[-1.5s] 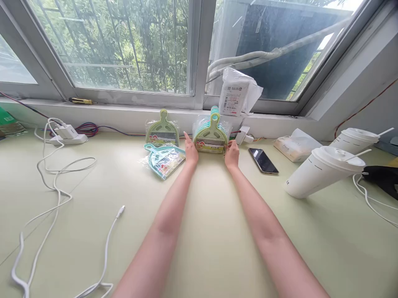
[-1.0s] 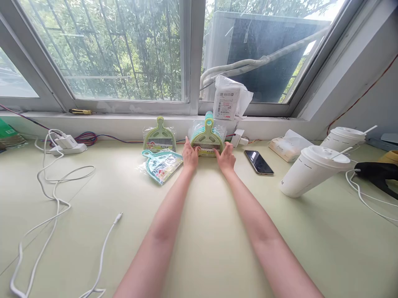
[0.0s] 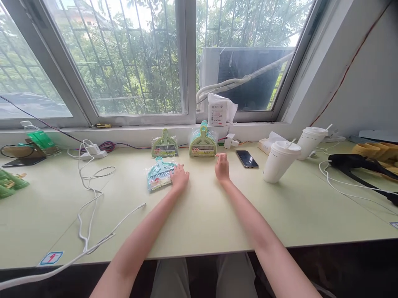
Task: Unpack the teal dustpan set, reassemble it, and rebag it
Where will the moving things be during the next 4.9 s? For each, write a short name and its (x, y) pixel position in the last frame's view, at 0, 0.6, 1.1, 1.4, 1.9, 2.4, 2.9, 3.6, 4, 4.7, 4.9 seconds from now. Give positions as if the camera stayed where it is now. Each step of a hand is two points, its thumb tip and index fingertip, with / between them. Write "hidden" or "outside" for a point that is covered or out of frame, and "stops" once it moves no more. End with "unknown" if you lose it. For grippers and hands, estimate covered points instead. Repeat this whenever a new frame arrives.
teal dustpan: (161, 174) (189, 184) (190, 179) (186, 174) (186, 169) (198, 174) (199, 177) (193, 179) (190, 184) (199, 191) (194, 187)
teal hand brush: (161, 172) (190, 181) (189, 177) (186, 172) (185, 168) (197, 173) (198, 175) (192, 176) (189, 181) (196, 185) (209, 175)
clear plastic bag: (161, 176) (189, 186) (192, 182) (188, 176) (188, 171) (188, 179) (168, 175) (143, 184) stops
colorful label card: (162, 182) (189, 194) (196, 193) (194, 189) (194, 184) (206, 189) (206, 189) (201, 191) (252, 193) stops
left hand: (186, 173)/(184, 166) (179, 177)/(176, 174) unknown
right hand: (220, 161)/(215, 157) (202, 178)/(201, 171) (210, 173)/(206, 171) (204, 178)/(199, 179) (205, 176)/(202, 177) (207, 174)/(213, 170) (208, 176)/(212, 170) (205, 174)/(206, 176) (214, 169)/(212, 178) (193, 178)/(196, 178) (208, 167)/(207, 169)

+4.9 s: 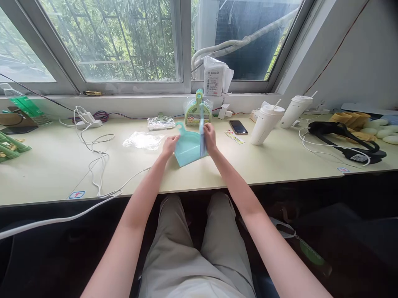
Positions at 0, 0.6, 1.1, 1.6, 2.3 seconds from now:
teal dustpan: (188, 147) (182, 148) (193, 149) (203, 151) (202, 151)
teal hand brush: (202, 134) (223, 146) (215, 143) (202, 148) (201, 148)
left hand: (180, 135)/(181, 143) (165, 137)/(166, 141) (182, 146)/(178, 153) (185, 149)/(188, 144) (184, 150)/(187, 151)
right hand: (201, 127)/(201, 130) (214, 139)/(217, 139) (209, 141)/(210, 140) (196, 148)/(197, 146) (194, 149)/(194, 147)

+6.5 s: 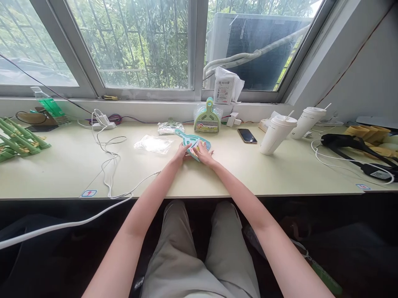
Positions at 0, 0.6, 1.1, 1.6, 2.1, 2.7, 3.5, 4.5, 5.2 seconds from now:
teal dustpan: (195, 146) (194, 145) (195, 140) (196, 140) (202, 139) (204, 141) (203, 150) (202, 141) (201, 134)
teal hand brush: (193, 143) (193, 143) (194, 139) (195, 138) (201, 137) (203, 140) (201, 149) (200, 139) (200, 132)
clear plastic bag: (153, 145) (153, 145) (153, 145) (153, 145) (163, 145) (172, 149) (169, 148) (185, 128) (201, 121)
colorful label card: (197, 151) (198, 154) (200, 147) (201, 146) (207, 144) (208, 145) (209, 151) (206, 145) (205, 141)
left hand: (194, 145)/(190, 142) (195, 152)/(188, 140) (193, 150)/(188, 137) (193, 147)/(189, 136) (180, 152)/(184, 152) (184, 150)/(186, 144) (179, 152)/(182, 145) (183, 137)/(173, 127) (193, 139)/(197, 140)
right hand: (191, 148)/(197, 140) (197, 143)/(204, 139) (200, 147)/(202, 143) (202, 148)/(204, 142) (206, 147)/(209, 143) (208, 147)/(210, 143) (212, 152)/(210, 148) (206, 147)/(209, 142) (205, 142)/(207, 141)

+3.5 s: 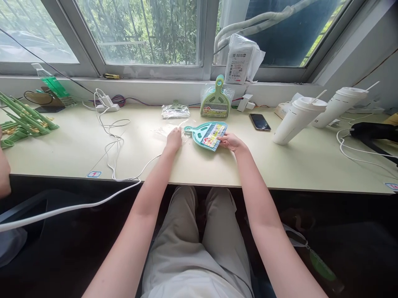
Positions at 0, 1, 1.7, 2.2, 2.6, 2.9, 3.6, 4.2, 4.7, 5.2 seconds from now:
teal dustpan: (208, 135) (207, 125) (207, 117) (206, 116) (208, 113) (212, 113) (208, 115) (210, 116) (197, 119) (193, 122)
teal hand brush: (206, 134) (205, 123) (205, 115) (205, 113) (207, 111) (212, 110) (208, 113) (209, 113) (198, 116) (192, 119)
clear plastic bag: (170, 132) (187, 109) (204, 102) (206, 100) (209, 101) (214, 104) (212, 103) (214, 104) (198, 110) (193, 113)
colorful label card: (215, 137) (211, 130) (211, 125) (211, 125) (214, 121) (218, 121) (214, 122) (216, 123) (208, 125) (207, 124)
left hand: (182, 137)/(185, 129) (186, 120)/(175, 108) (196, 122)/(202, 124) (198, 123)/(206, 122) (203, 126)/(203, 119) (209, 129)/(203, 121) (203, 127)/(208, 123) (206, 131)/(212, 132) (202, 130)/(208, 122) (202, 129)/(209, 120)
right hand: (217, 138)/(216, 133) (211, 132)/(214, 127) (210, 126)/(212, 125) (210, 126)/(212, 124) (211, 125)/(214, 124) (215, 124)/(217, 123) (210, 126)/(213, 125) (211, 126)/(214, 125) (202, 131)/(205, 128) (200, 134)/(203, 130)

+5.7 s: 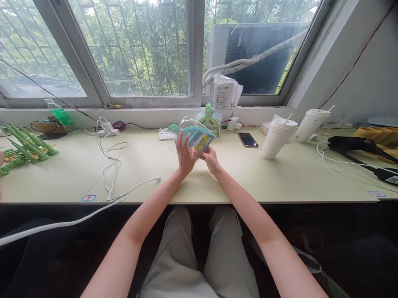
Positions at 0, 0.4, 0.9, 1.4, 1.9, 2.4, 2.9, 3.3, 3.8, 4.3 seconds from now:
clear plastic bag: (195, 132) (203, 133) (203, 136) (203, 137) (202, 137) (202, 138) (202, 139) (200, 143) (193, 147) (195, 146)
colorful label card: (201, 145) (206, 144) (205, 143) (206, 143) (205, 143) (204, 143) (204, 143) (204, 147) (195, 151) (197, 151)
left hand: (192, 147)/(189, 134) (198, 147)/(195, 141) (197, 146)/(195, 137) (197, 149)/(198, 141) (197, 150)/(196, 143) (196, 150)/(195, 142) (196, 150)/(195, 143) (196, 152)/(194, 146) (186, 151)/(185, 145) (188, 154)/(190, 149)
right hand: (197, 149)/(199, 147) (205, 145)/(207, 144) (205, 146)/(207, 144) (206, 146)/(208, 144) (205, 146)/(206, 144) (206, 147)/(206, 144) (206, 147)/(206, 144) (205, 150)/(205, 148) (219, 153)/(216, 144) (210, 147)/(209, 147)

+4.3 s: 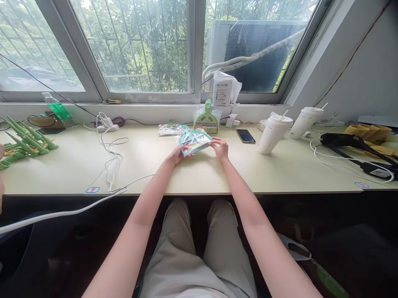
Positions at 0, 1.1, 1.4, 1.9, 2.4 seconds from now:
teal dustpan: (194, 140) (198, 142) (198, 141) (204, 137) (203, 131)
teal hand brush: (193, 138) (197, 140) (198, 140) (204, 135) (203, 129)
clear plastic bag: (195, 142) (198, 143) (199, 142) (204, 137) (203, 130)
colorful label card: (197, 147) (200, 148) (200, 149) (205, 144) (202, 139)
left hand: (188, 149)/(190, 145) (194, 154)/(195, 147) (194, 154)/(194, 146) (193, 147)/(185, 136) (192, 139)/(192, 137)
right hand: (210, 142)/(209, 143) (214, 142)/(212, 143) (213, 144)/(215, 135) (217, 144)/(217, 140) (216, 141)/(215, 138)

